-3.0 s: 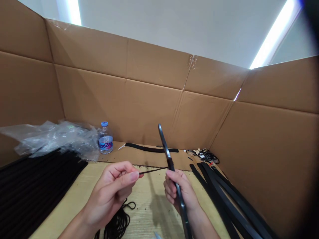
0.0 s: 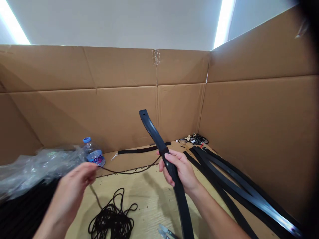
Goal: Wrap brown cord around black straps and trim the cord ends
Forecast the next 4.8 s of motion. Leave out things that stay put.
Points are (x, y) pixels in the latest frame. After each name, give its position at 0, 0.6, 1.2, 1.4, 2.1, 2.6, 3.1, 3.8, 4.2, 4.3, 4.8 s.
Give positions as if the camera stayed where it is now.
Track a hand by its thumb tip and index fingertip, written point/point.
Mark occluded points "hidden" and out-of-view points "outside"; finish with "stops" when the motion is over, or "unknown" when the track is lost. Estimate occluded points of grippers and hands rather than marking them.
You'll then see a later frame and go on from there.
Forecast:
black strap with a hole at the end: (172, 171) (151, 192) (148, 190) (147, 190) (150, 194) (141, 195) (140, 218) (145, 221) (151, 226) stops
long brown cord: (112, 219) outside outside outside (106, 238) outside outside (104, 227) (109, 228) stops
left hand: (108, 169)/(106, 170) (143, 181)/(143, 176) (141, 180)/(143, 186) (140, 181)/(142, 185) (141, 176)/(140, 185) (131, 181)/(129, 191) (134, 207)/(135, 217) (142, 228)/(150, 228) (151, 237)/(154, 234) (153, 238)/(156, 233) (150, 228)/(154, 228)
right hand: (165, 155)/(157, 155) (145, 179)/(138, 182) (141, 179)/(146, 183) (141, 178)/(144, 182) (141, 176)/(145, 178) (137, 190)/(137, 180) (145, 215)/(146, 220) outside/(153, 238) (154, 219)/outside (154, 219)/outside (151, 225)/(160, 238)

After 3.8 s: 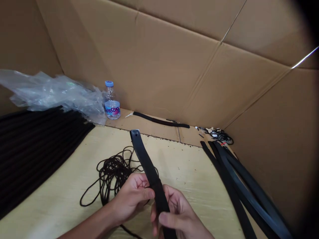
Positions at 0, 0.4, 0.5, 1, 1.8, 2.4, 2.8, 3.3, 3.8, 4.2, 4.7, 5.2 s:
black strap with a hole at the end: (156, 186) (160, 192) (159, 193) (161, 193) (156, 193) (156, 187) (161, 190) (164, 190) (161, 189) (158, 188) (162, 189) (157, 191)
left hand: (157, 194)/(161, 194) (163, 205)/(162, 200) (165, 207)/(165, 201) (162, 196)/(162, 195) (156, 192)/(153, 190) (154, 178)/(144, 184) (161, 193)/(147, 196) (165, 196)/(156, 201) (159, 184)/(149, 193) (162, 191)/(149, 188) (159, 190)/(150, 193) (159, 199)/(155, 192)
right hand: (163, 211)/(160, 203) (165, 188)/(159, 204) (164, 187)/(158, 205) (164, 194)/(168, 207) (156, 216)/(161, 205) (164, 195)/(164, 195) (167, 183)/(159, 196) (171, 185)/(157, 214) (169, 184)/(154, 206) (162, 198)/(159, 198) (169, 189)/(169, 201) (159, 218)/(157, 208)

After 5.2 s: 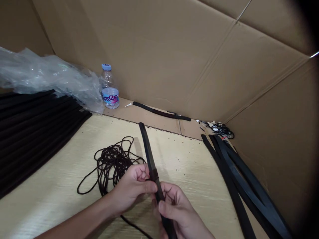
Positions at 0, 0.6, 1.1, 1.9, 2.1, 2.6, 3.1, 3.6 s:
left hand: (158, 190)/(154, 181) (156, 173)/(144, 176) (161, 183)/(151, 183) (160, 174)/(150, 185) (157, 170)/(150, 176) (162, 180)/(158, 187) (161, 178)/(153, 189) (157, 171)/(148, 182)
right hand: (159, 208)/(156, 197) (163, 183)/(164, 192) (160, 194)/(167, 192) (168, 175)/(163, 191) (166, 186)/(165, 186) (161, 193)/(166, 194) (166, 176)/(159, 198) (164, 185)/(161, 184)

